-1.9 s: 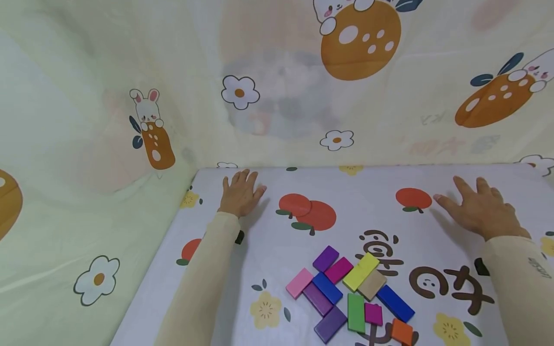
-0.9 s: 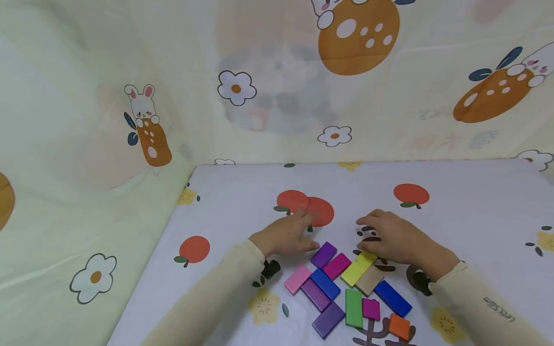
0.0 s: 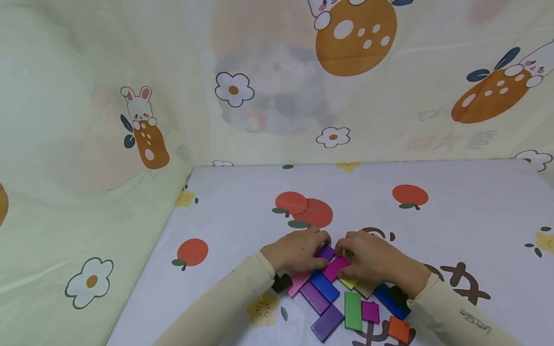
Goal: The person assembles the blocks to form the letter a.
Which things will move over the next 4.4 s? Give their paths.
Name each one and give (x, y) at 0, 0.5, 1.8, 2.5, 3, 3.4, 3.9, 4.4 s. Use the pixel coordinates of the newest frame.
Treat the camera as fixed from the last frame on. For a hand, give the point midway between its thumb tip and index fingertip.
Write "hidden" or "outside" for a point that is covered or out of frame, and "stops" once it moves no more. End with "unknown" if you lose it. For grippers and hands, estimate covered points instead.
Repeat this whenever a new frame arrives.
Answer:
bright purple block: (325, 254) (318, 248) (327, 203) (330, 194) stops
long magenta block: (336, 268) (336, 261) (351, 205) (353, 195) (351, 191) (349, 188) stops
left hand: (335, 252) (327, 245) (331, 202) (334, 192) stops
right hand: (344, 263) (351, 260) (364, 205) (366, 195) (364, 190) (362, 185) stops

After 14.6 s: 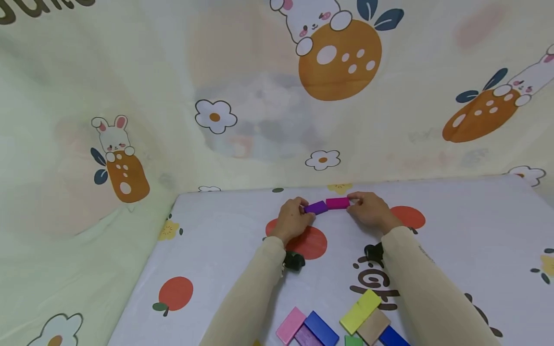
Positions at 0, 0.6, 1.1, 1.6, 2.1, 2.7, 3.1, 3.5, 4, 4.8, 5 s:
yellow block: (360, 310) (360, 310) (360, 310) (357, 304) (355, 304) (357, 301) (373, 269) (379, 266) (371, 248) (361, 217) (360, 214)
shorter blue block: (321, 328) (321, 328) (321, 328) (319, 321) (321, 319) (318, 306) (316, 303) (314, 299) (311, 291) (312, 280) (313, 276)
left hand: (319, 207) (317, 211) (312, 263) (327, 313) (330, 316) (325, 305) (326, 303) (324, 300) (320, 290) (319, 279) (319, 275)
right hand: (353, 200) (363, 203) (367, 265) (357, 299) (360, 295) (366, 295) (386, 273) (387, 268) (379, 252) (370, 222) (368, 220)

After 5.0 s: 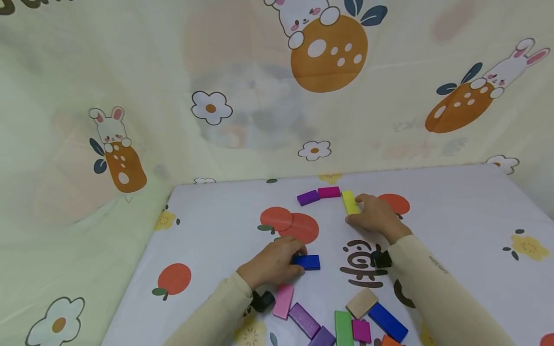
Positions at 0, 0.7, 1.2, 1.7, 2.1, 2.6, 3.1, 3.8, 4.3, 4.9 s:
shorter blue block: (306, 262) (314, 246) (326, 232) (333, 226) (336, 224) stops
left hand: (313, 260) (320, 245) (332, 231) (338, 224) (342, 223) (343, 222) (344, 222) (344, 221) (344, 222) (337, 212)

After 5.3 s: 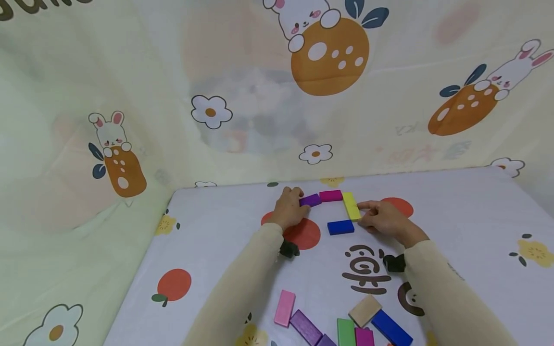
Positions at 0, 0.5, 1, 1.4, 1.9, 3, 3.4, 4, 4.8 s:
left hand: (314, 200) (314, 201) (314, 201) (314, 201) (313, 201) (312, 201) (313, 201) (313, 199) (308, 252)

